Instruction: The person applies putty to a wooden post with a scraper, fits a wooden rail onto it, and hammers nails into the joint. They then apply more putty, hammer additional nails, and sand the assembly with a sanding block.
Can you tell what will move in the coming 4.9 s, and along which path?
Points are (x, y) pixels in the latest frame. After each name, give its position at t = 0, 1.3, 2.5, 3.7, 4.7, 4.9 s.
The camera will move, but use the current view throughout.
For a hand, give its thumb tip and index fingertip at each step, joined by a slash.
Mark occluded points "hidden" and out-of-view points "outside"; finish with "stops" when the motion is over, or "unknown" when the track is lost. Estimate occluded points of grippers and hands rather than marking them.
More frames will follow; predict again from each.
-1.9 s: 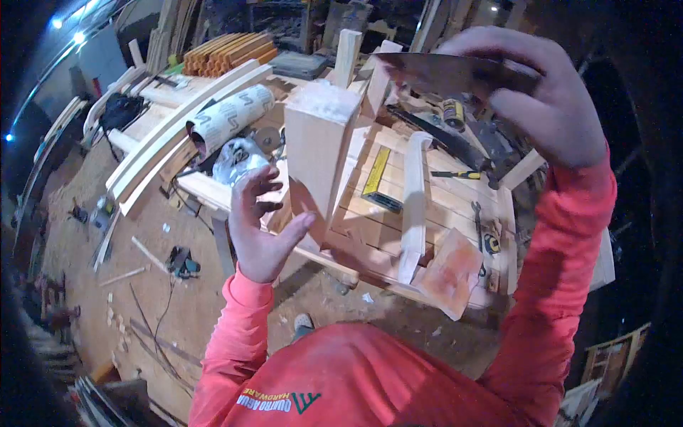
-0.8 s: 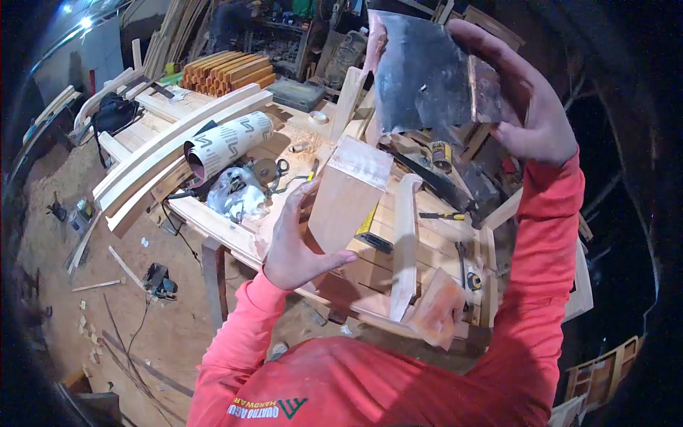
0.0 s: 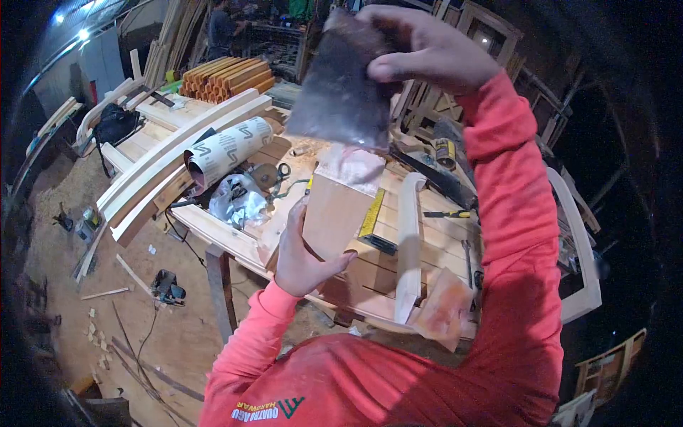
metal putty scraper: (344, 85) (319, 110) (335, 105) (302, 120) (464, 64) (460, 83)
left hand: (355, 256)/(312, 196) (351, 255)/(312, 202) (351, 257)/(311, 205) (349, 258)/(312, 207) (349, 259)/(310, 210) (339, 272)/(314, 228)
right hand: (371, 70)/(349, 40) (334, 123)/(308, 62) (349, 115)/(340, 57) (330, 130)/(294, 60) (471, 88)/(480, 50) (475, 91)/(477, 74)

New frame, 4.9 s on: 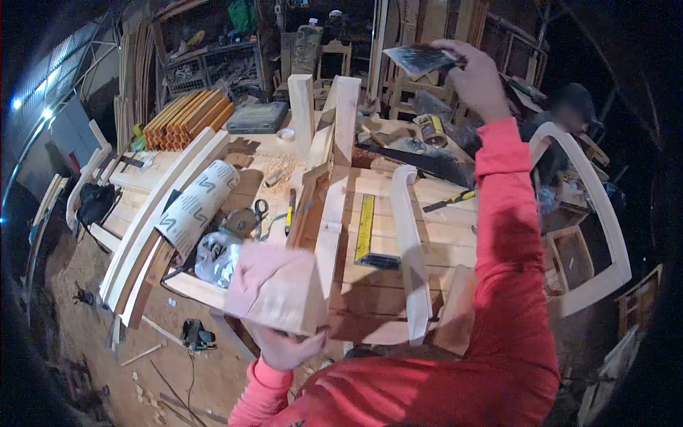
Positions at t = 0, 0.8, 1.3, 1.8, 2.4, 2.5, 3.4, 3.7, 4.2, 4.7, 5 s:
metal putty scraper: (420, 60) (348, 67) (344, 72) (346, 81) (357, 74) (352, 72) (355, 63) (350, 70) (356, 74) (369, 79) (353, 72)
left hand: (325, 336)/(287, 294) (329, 333)/(318, 296) (307, 312)/(289, 281) (315, 323)/(278, 284) (303, 315)/(285, 287) (305, 319)/(282, 289) (311, 317)/(272, 285) (313, 317)/(268, 282) (309, 313)/(280, 280) (296, 311)/(287, 282) (298, 317)/(280, 287)
right hand: (443, 65)/(438, 41) (355, 70)/(359, 65) (353, 75)/(355, 73) (360, 82)/(355, 83) (357, 64)/(360, 64) (352, 63)/(355, 63) (364, 65)/(358, 66) (359, 71)/(354, 71) (368, 78)/(364, 76) (364, 62)/(365, 59) (347, 62)/(350, 60)

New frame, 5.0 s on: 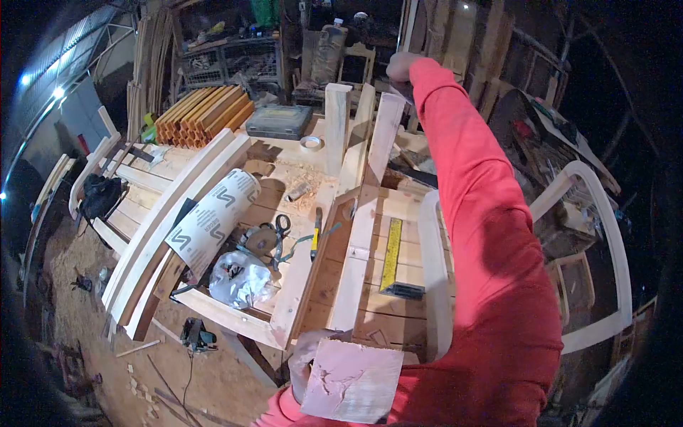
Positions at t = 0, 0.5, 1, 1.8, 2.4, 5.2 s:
metal putty scraper: (401, 92) (407, 80) (410, 99) (421, 101) (382, 84) (415, 99)
left hand: (341, 369)/(324, 340) (354, 367)/(322, 340) (358, 357)/(333, 329) (361, 365)/(339, 340) (358, 374)/(321, 341) unknown
right hand: (397, 80)/(397, 77) (418, 81)/(407, 79) (429, 104)/(410, 98) (421, 88)/(417, 83) (384, 81)/(382, 78) (427, 104)/(410, 99)

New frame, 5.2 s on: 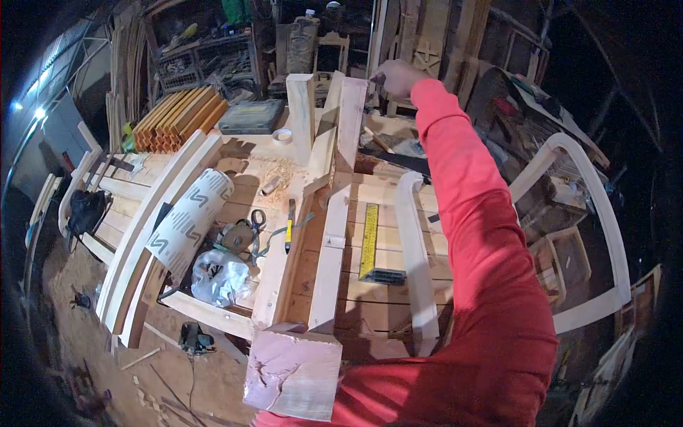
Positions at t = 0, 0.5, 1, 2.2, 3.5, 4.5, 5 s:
metal putty scraper: (377, 80) (362, 85) (353, 81) (355, 61) (386, 83) (512, 303) (502, 298)
right hand: (390, 84)/(372, 80) (382, 90)/(366, 84) (377, 80)/(371, 78) (376, 69)/(361, 62) (398, 80)/(384, 77) (512, 283)/(512, 273) (485, 281)/(485, 267)

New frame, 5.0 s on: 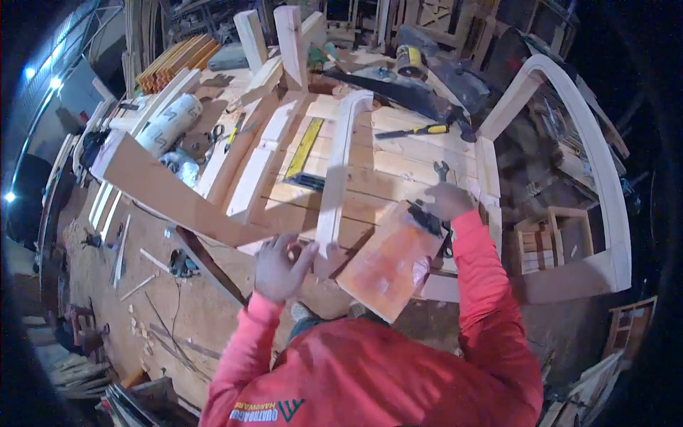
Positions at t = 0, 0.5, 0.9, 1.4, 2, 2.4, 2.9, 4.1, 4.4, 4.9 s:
metal putty scraper: (424, 220) (404, 212) (424, 219) stops
curved wooden rail: (337, 176) (321, 172) (297, 209) (192, 97) (182, 50) (177, 65) (175, 72) (165, 71) (148, 83) (135, 88)
left hand: (311, 250)/(294, 239) (326, 225)/(314, 201) (260, 306)/(245, 249) (76, 270)/(45, 238) (73, 161)/(64, 141) (80, 169)/(82, 150) (96, 178)/(86, 156) (123, 175)/(82, 151) (113, 170)/(79, 149) (113, 172)/(76, 153)
right hand: (425, 206)/(428, 191) (399, 205)/(397, 196) (289, 177)/(289, 186) outside outside outside (209, 5)/(199, 13) (215, 6)/(208, 16) (171, 57)/(156, 73) (133, 95)/(128, 102)

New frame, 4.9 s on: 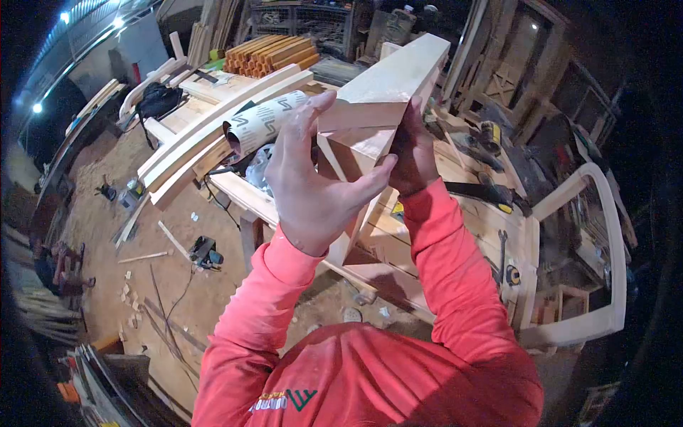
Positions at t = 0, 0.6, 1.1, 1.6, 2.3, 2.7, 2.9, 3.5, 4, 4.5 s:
curved wooden rail: (390, 80) (388, 91) (399, 98) (399, 98) (399, 98) (399, 98) hidden hidden hidden hidden
left hand: (385, 159)/(327, 97) (389, 158)/(341, 97) (299, 215)/(285, 199) (233, 244)/(248, 248) (289, 175)/(291, 180) (332, 322)/(322, 322) (417, 402)/(411, 401) outside outside outside
right hand: (419, 96)/(370, 85) (424, 124)/(378, 133) (537, 286)/(540, 282) (491, 257)/(491, 251) (355, 283)/(361, 277) (376, 356)/(383, 347) outside outside unknown

